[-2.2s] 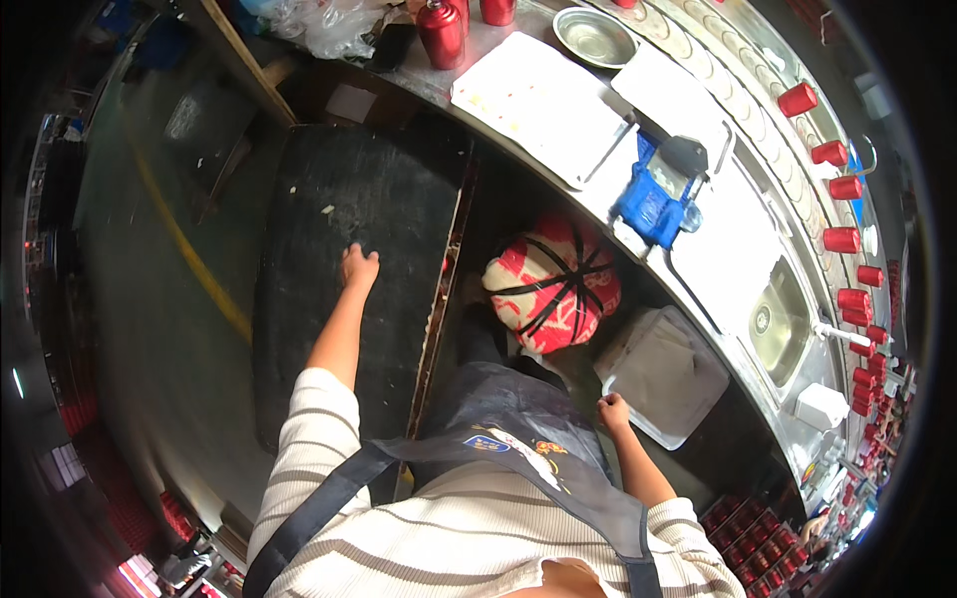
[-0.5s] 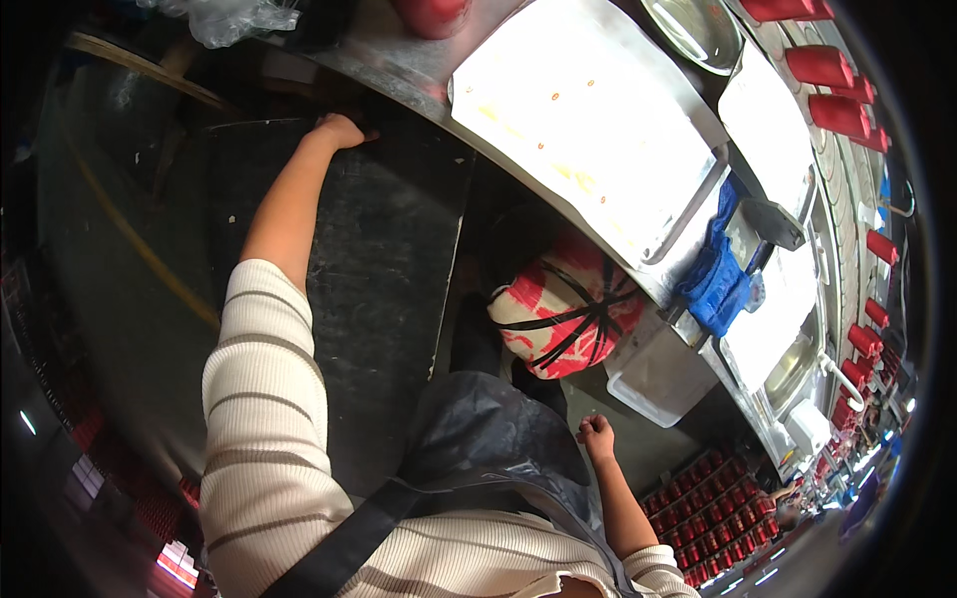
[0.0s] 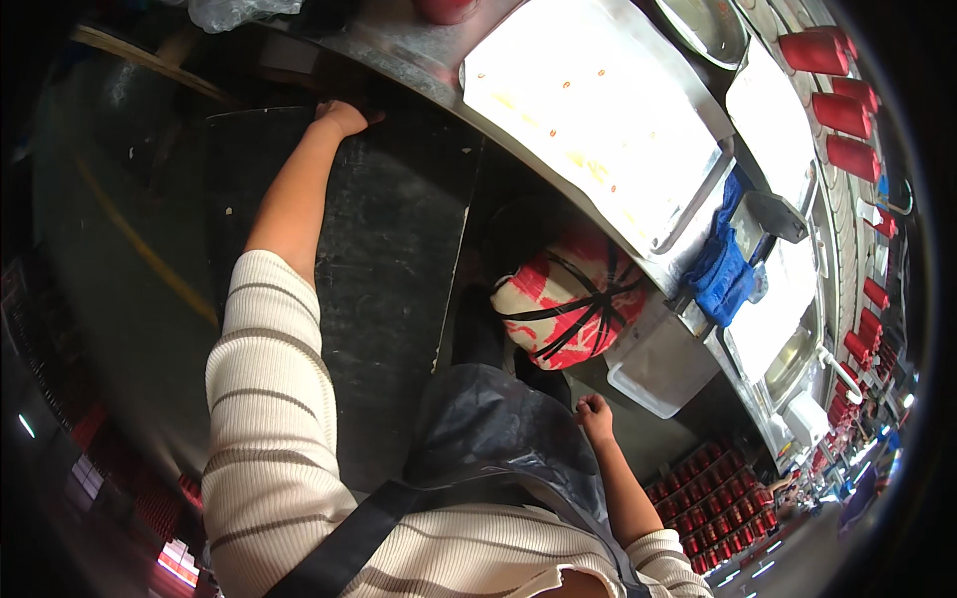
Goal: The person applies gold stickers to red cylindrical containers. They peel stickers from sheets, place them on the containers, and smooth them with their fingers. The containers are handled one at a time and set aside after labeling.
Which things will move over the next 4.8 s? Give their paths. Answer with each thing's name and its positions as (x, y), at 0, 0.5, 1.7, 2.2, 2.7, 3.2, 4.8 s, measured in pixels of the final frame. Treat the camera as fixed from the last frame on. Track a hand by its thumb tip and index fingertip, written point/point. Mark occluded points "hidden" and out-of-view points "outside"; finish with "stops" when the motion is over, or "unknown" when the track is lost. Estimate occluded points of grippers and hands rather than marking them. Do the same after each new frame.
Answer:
red and cream cushioned stool: (571, 303) (571, 303) (553, 320) (564, 328) (555, 316) hidden hidden
left hand: (383, 115)/(367, 91) (362, 148)/(332, 128) unknown
right hand: (579, 400)/(581, 401) (562, 396)/(564, 395) (585, 282)/(592, 278) (579, 312)/(586, 315) (572, 314)/(582, 312) (586, 312)/(587, 309) (645, 303)/(648, 299)

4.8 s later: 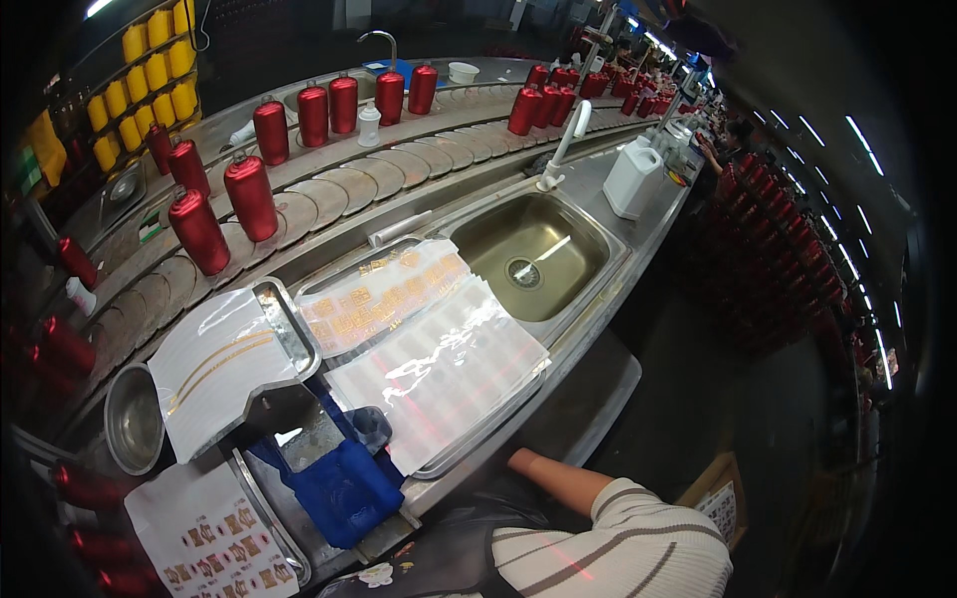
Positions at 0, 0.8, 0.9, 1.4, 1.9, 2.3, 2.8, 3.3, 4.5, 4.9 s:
white translucent cover sheet: (441, 366) (441, 366) (441, 366) (441, 366) (441, 366) (441, 366) (441, 366) (438, 378) (455, 357) (464, 344)
gold lettered sticker: hidden hidden hidden hidden hidden hidden hidden hidden (417, 391) (425, 344)
small dark blue squeegee: (369, 426) (369, 426) (369, 426) (362, 413) hidden hidden hidden hidden (516, 400) (537, 395)
right hand: (474, 449)/(474, 441) (514, 444)/(519, 440) (508, 473)/(511, 476) (374, 414)/(370, 396) (425, 464)/(418, 445) (425, 460)/(421, 450) (424, 460)/(424, 454) (417, 460)/(423, 453) (485, 350)/(491, 350) (510, 347)/(510, 352)

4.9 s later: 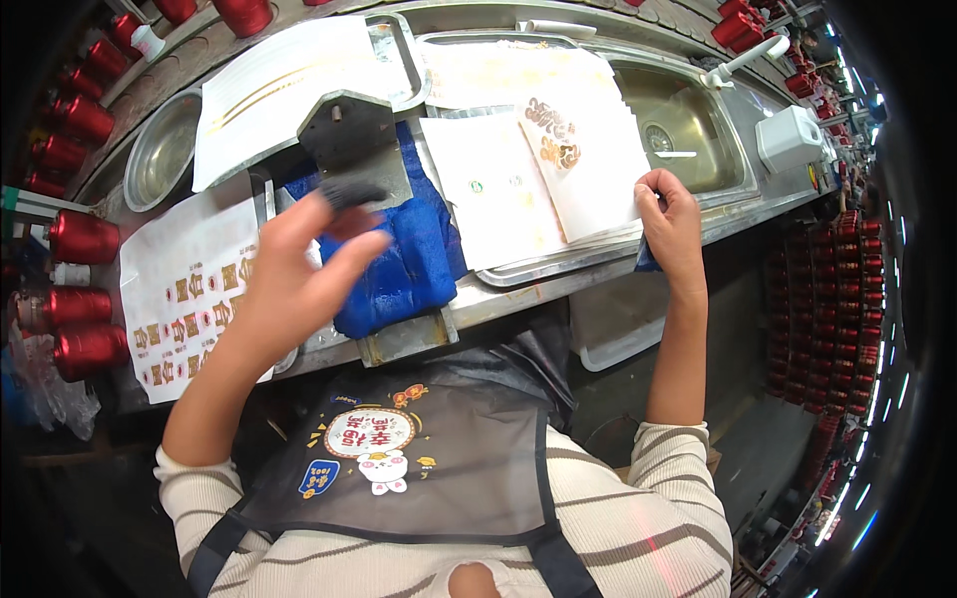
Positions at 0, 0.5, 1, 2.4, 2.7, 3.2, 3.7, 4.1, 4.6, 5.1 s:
white translucent cover sheet: (586, 164) (592, 172) (576, 175) (726, 163) (806, 262) (644, 307) hidden hidden hidden hidden
gold lettered sticker: (550, 138) (536, 174) (524, 197) (465, 140) (472, 156) (488, 179) (522, 217) (509, 211) (474, 187) (473, 174)
small dark blue squeegee: (648, 254) (632, 263) (621, 257) (802, 237) (845, 320) (693, 306) (577, 265) (564, 225) (522, 209) (519, 200)
left hand: (378, 238)/(376, 197) (552, 165)/(541, 129) (530, 170)/(515, 137) (473, 139)/(449, 75) (478, 154)/(462, 80) (491, 191)/(474, 98) (514, 246)/(495, 135) (505, 313)/(465, 232) (489, 302)/(497, 271) (504, 279)/(487, 258)
right hand: (642, 189)/(638, 194) (624, 189)/(623, 194) (611, 184)/(611, 190) (840, 197)/(834, 188) (875, 287)/(870, 279) (711, 271)/(713, 278) (562, 177)/(526, 181) (512, 173)/(507, 147) (472, 170)/(464, 139) (469, 162)/(466, 130)

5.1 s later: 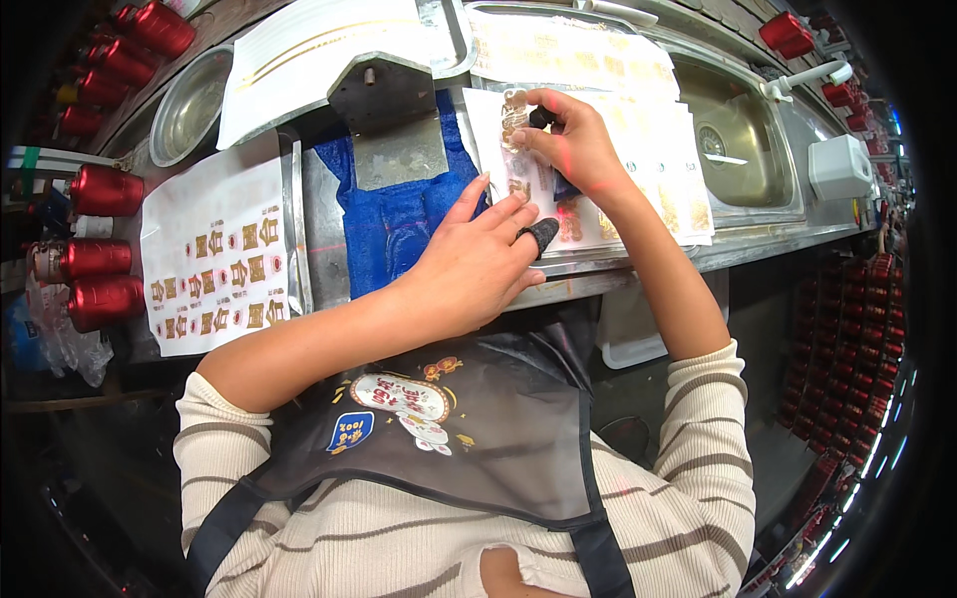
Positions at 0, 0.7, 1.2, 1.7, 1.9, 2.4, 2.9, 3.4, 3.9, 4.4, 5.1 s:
gold lettered sticker: (517, 152) (539, 136) (540, 140) (541, 141) (543, 142) (522, 153) (520, 153) (518, 154) (521, 158) (519, 164) (522, 177)
small dark blue squeegee: (564, 185) (591, 206) (590, 209) (590, 207) (590, 208) (579, 186) (569, 180) (565, 181) (565, 181) (575, 201) (591, 210)
left hand: (538, 268)/(522, 243) (532, 160)/(507, 137) (531, 168)/(500, 151) (536, 170)/(507, 150) (535, 174)/(503, 152) (488, 152)/(482, 133) (527, 265)/(521, 241) (529, 270)/(525, 243) (525, 271)/(527, 242) (529, 271)/(522, 248) (527, 265)/(536, 231)
right hand: (515, 139)/(515, 105) (541, 146)/(538, 107) (541, 151)/(539, 113) (542, 151)/(541, 108) (543, 150)/(542, 108) (524, 136)/(519, 102) (517, 132)/(509, 100) (517, 135)/(511, 89) (518, 135)/(513, 89) (531, 143)/(520, 112) (551, 146)/(529, 125)

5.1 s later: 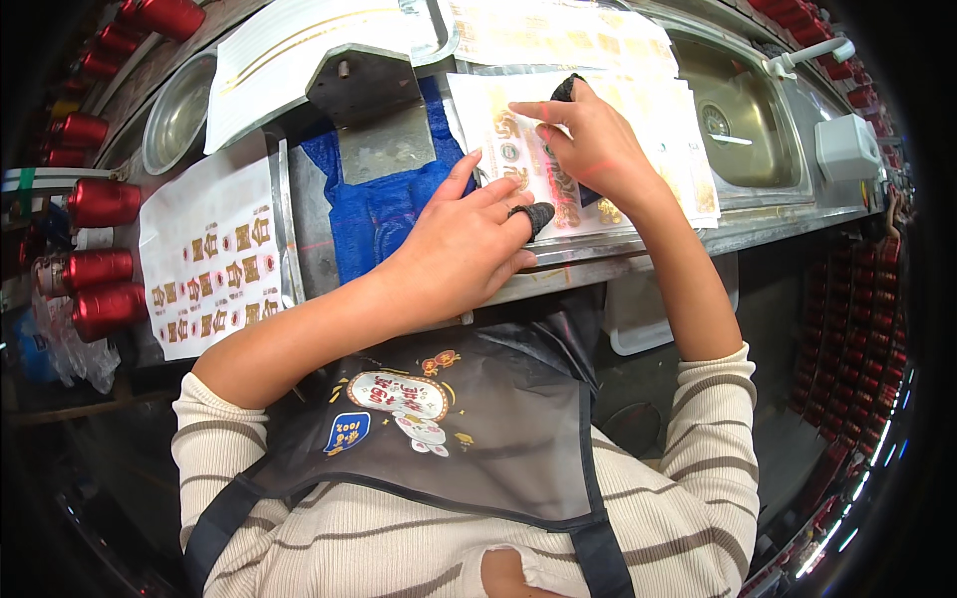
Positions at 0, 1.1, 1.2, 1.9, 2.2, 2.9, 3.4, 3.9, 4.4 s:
red metallic bottle: (105, 203) (105, 203) (105, 203) (105, 203) (105, 203) (121, 190) (171, 231) (389, 229) (375, 190)
small dark blue squeegee: (589, 194) (566, 188) (565, 188) hidden hidden hidden hidden hidden hidden
left hand: (523, 254)/(530, 218) (520, 257)/(518, 223) (518, 257)/(524, 219) (535, 267)/(526, 243) (420, 257)/(395, 243) (109, 162)/(92, 197) (75, 208)/(111, 171) (395, 151)/(377, 147) (363, 133)/(383, 115)
right hand: (544, 129)/(521, 109) (515, 138)/(510, 118) (514, 138)/(509, 116) (550, 158)/(535, 126) (545, 172)/(532, 135) (567, 160)/(566, 128) (314, 303)/(289, 137) (451, 315)/(393, 223) (436, 281)/(448, 150)

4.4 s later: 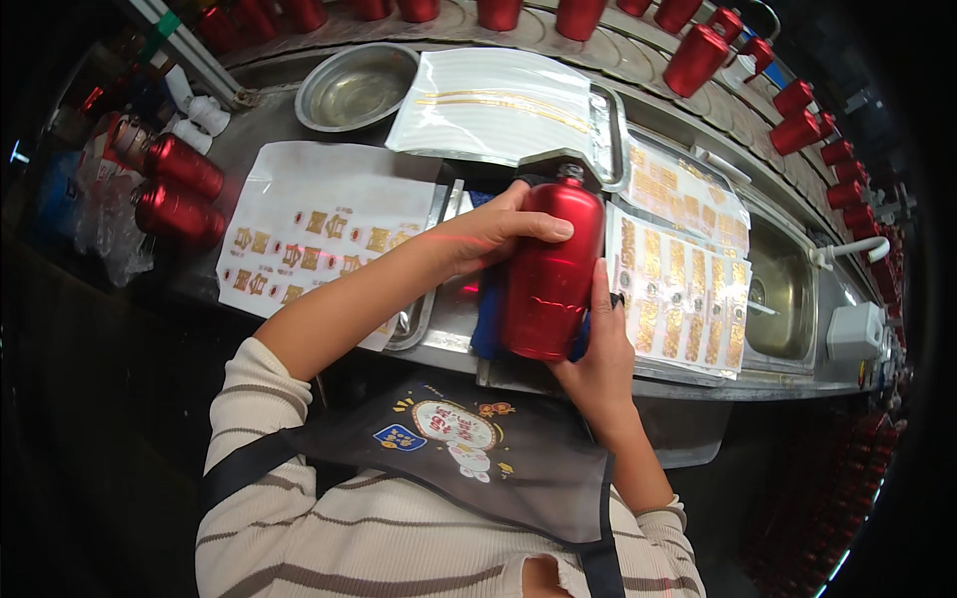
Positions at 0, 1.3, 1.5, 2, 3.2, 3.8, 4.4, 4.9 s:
thin gold strip sticker: hidden (542, 66) (648, 115) (553, 350) (550, 334) (544, 326) (553, 325) (554, 328)
small dark blue squeegee: hidden (662, 227) (711, 211) hidden hidden hidden hidden hidden
left hand: (575, 229)/(557, 203) (525, 67)/(507, 49) (634, 85)/(638, 52) (514, 342)/(516, 277) (520, 316)/(504, 259) (514, 344)/(508, 292) (514, 368)/(497, 348) (511, 359)/(532, 330)
right hand: (542, 344)/(604, 260) (639, 162)/(643, 107) (660, 154)/(654, 140) (590, 365)/(602, 367) (579, 338)/(591, 353) (561, 330)/(585, 344) (570, 329)/(586, 340) (587, 334)/(594, 340)

